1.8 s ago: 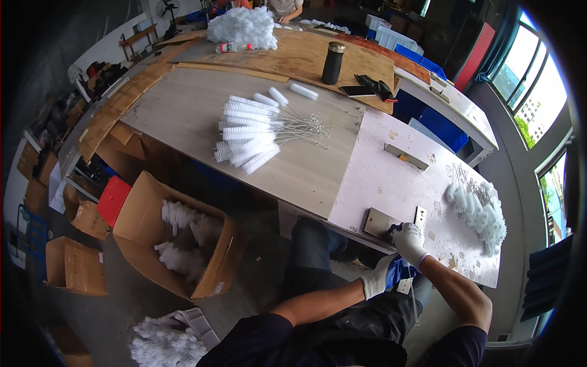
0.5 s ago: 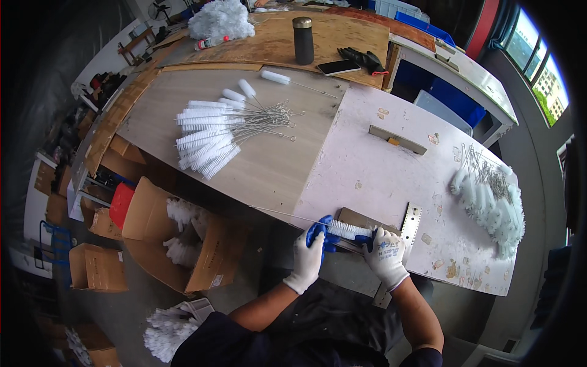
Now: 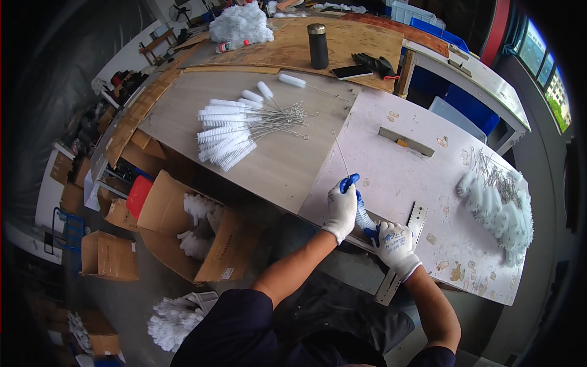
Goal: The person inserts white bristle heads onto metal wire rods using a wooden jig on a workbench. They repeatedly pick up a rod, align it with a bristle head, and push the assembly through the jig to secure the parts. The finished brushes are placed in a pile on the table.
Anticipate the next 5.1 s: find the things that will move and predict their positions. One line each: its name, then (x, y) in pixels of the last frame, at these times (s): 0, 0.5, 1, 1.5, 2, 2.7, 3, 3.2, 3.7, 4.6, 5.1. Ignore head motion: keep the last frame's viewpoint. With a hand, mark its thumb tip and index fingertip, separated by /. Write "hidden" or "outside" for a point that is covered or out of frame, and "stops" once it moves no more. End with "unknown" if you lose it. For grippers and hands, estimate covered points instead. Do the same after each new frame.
white bristle brush with wire handle: (360, 211) (375, 206) (375, 195) (477, 173) hidden hidden hidden hidden hidden hidden hidden
white bristle brush with wire handle: (300, 83) (300, 83) (300, 83) (300, 83) (300, 83) (290, 81) (291, 85) (292, 89) (354, 179) (381, 191) (380, 194)
left hand: (353, 185)/(359, 177) (384, 177)/(387, 179) (314, 164)/(311, 152) (311, 163)/(311, 153) (317, 165)/(317, 156) (298, 87)/(298, 80) (299, 93)/(304, 89) (308, 88)/(310, 87) (364, 147)/(373, 143) (388, 175)/(396, 176) (389, 181)/(396, 180)
right hand: (373, 239)/(382, 231) (369, 233)/(381, 230) (372, 230)/(384, 225) (472, 199)/(459, 210) (401, 218)/(406, 212) (366, 229)/(376, 210) (366, 231)/(376, 213) (368, 232)/(378, 212) (382, 226)/(386, 220) (379, 202)/(385, 200) (383, 233)/(385, 216)

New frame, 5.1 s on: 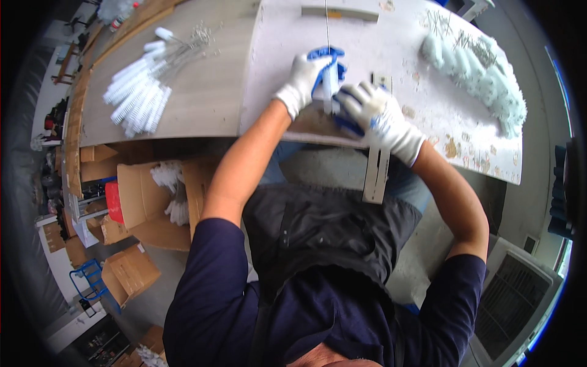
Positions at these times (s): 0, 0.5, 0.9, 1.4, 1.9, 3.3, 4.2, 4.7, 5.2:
white bristle brush with wire handle: (330, 77) (329, 73) (361, 78) (337, 146) (333, 162) (307, 103) (352, 46) hidden hidden
left hand: (334, 59)/(343, 56) (333, 59)/(341, 59) (354, 63)/(360, 63) (322, 146)/(327, 138) (329, 148)/(333, 158) (290, 65)/(297, 53) (284, 64)/(293, 58) (291, 67)/(296, 62) (204, 53)/(198, 42)
right hand: (346, 119)/(342, 99) (337, 116)/(329, 104) (333, 118)/(335, 111) (340, 125)/(348, 121) (326, 115)/(339, 126) (324, 128)/(338, 124) (360, 89)/(377, 91) (460, 83)/(444, 95) (336, 122)/(343, 110)

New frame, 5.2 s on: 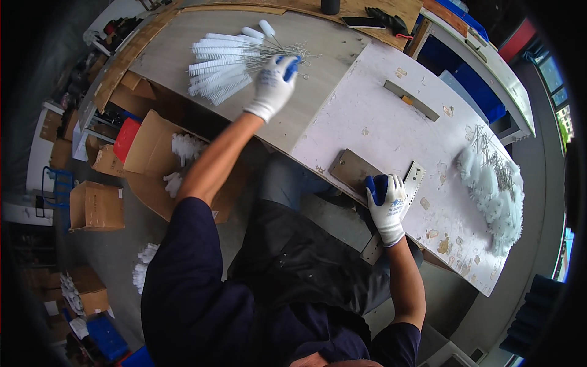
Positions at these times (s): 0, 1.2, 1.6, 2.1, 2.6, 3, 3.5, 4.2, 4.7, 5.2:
white bristle brush with wire handle: (270, 31) (307, 55) (385, 138) (388, 142) (381, 140) (384, 143) (388, 141) (388, 147) (389, 146) (403, 166)
left hand: (299, 71)/(299, 59) (332, 57)/(343, 50) (400, 86)/(408, 84) (394, 129)/(400, 127) (390, 126)/(399, 126) (393, 127)/(402, 127) (395, 125)/(405, 127) (397, 131)/(407, 133) (393, 129)/(404, 132) (399, 138)/(406, 140)
right hand: (369, 185)/(379, 179) (379, 183)/(385, 181) (375, 155)/(370, 158) (380, 151)/(386, 156) (374, 153)/(383, 155) (379, 153)/(383, 159) (381, 152)/(387, 155) (379, 159)/(387, 164) (372, 189)/(372, 164) (367, 182)/(374, 177)

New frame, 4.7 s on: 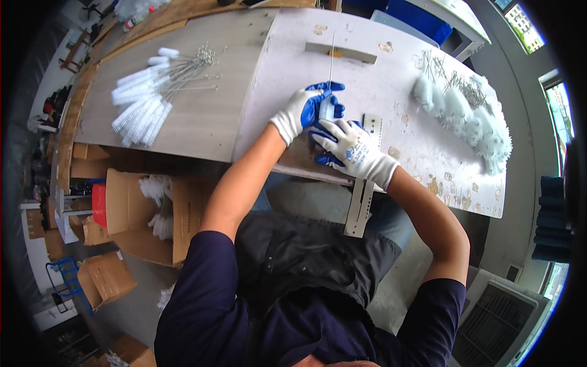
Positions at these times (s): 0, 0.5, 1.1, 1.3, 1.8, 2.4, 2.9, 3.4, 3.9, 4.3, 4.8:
white bristle brush with wire handle: (327, 110) (351, 123) (336, 191) (322, 192) (300, 173) (276, 163) (299, 143) (327, 128) (309, 121) (325, 115) (384, 95)
white bristle brush with wire handle: hidden hidden hidden hidden hidden hidden hidden hidden hidden (155, 92) (234, 133)
left hand: (325, 90)/(339, 87) (336, 96)/(346, 94) (329, 181)/(342, 186) (319, 180)/(325, 190) (285, 176)/(285, 187) (262, 183)/(270, 175) (281, 110)/(290, 102) (336, 98)/(342, 99) (180, 94)/(178, 81) (175, 79)/(184, 64) (236, 102)/(245, 95)
right hand: (328, 161)/(316, 136) (321, 155)/(326, 146) (319, 156)/(320, 154) (318, 152)/(321, 157) (324, 167)/(331, 154) (316, 166)/(327, 157) (321, 161)/(333, 153) (318, 158)/(331, 150) (318, 156)/(331, 145) (326, 155)/(336, 145) (383, 118)/(380, 118)

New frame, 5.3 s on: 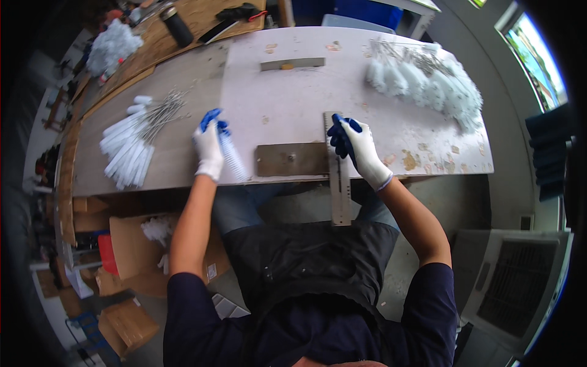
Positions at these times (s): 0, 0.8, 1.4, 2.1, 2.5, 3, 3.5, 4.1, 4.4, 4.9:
white bristle brush with wire handle: (227, 147) (289, 121) (290, 113) (291, 117) (291, 116) (300, 117) (338, 137) (324, 186) (289, 181) (260, 175)
left hand: (216, 120)/(220, 111) (289, 100)/(294, 97) (287, 93)/(297, 88) (290, 93)/(301, 88) (291, 96)/(302, 91) (302, 100)/(310, 97) (274, 137)/(281, 128) (318, 174)/(331, 174) (282, 180)/(285, 192) (248, 188)/(248, 180)
right hand: (338, 118)/(334, 133) (287, 137)/(299, 133) (288, 131)/(301, 131) (289, 135)/(302, 132) (313, 162)/(295, 133) (306, 156)/(300, 148) (302, 159)/(306, 155) (297, 159)/(306, 161) (288, 165)/(308, 163) (298, 173)/(304, 163)

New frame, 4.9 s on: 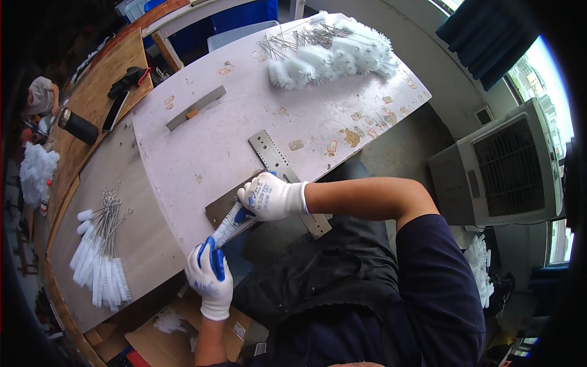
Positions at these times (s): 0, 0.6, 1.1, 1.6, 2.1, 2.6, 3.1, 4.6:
white bristle brush with wire handle: (221, 234) (203, 216) (226, 179) (209, 189) (298, 45) hidden hidden hidden
white bristle brush with wire handle: (316, 18) (316, 18) (316, 18) (316, 18) (316, 18) (316, 18) (303, 18) (344, 5)
left hand: (219, 253)/(214, 245) (181, 213)/(180, 200) (219, 151)/(226, 146) (175, 193)/(174, 179) (185, 187)/(184, 175) (188, 191)/(185, 180) (193, 203)/(187, 191) (198, 207)/(189, 191)
right hand: (253, 210)/(254, 197) (238, 213)/(246, 201) (241, 216)/(249, 203) (239, 202)/(245, 190) (311, 64)/(325, 66) (324, 33)/(335, 31) (301, 29)/(298, 28) (298, 12)/(297, 10)

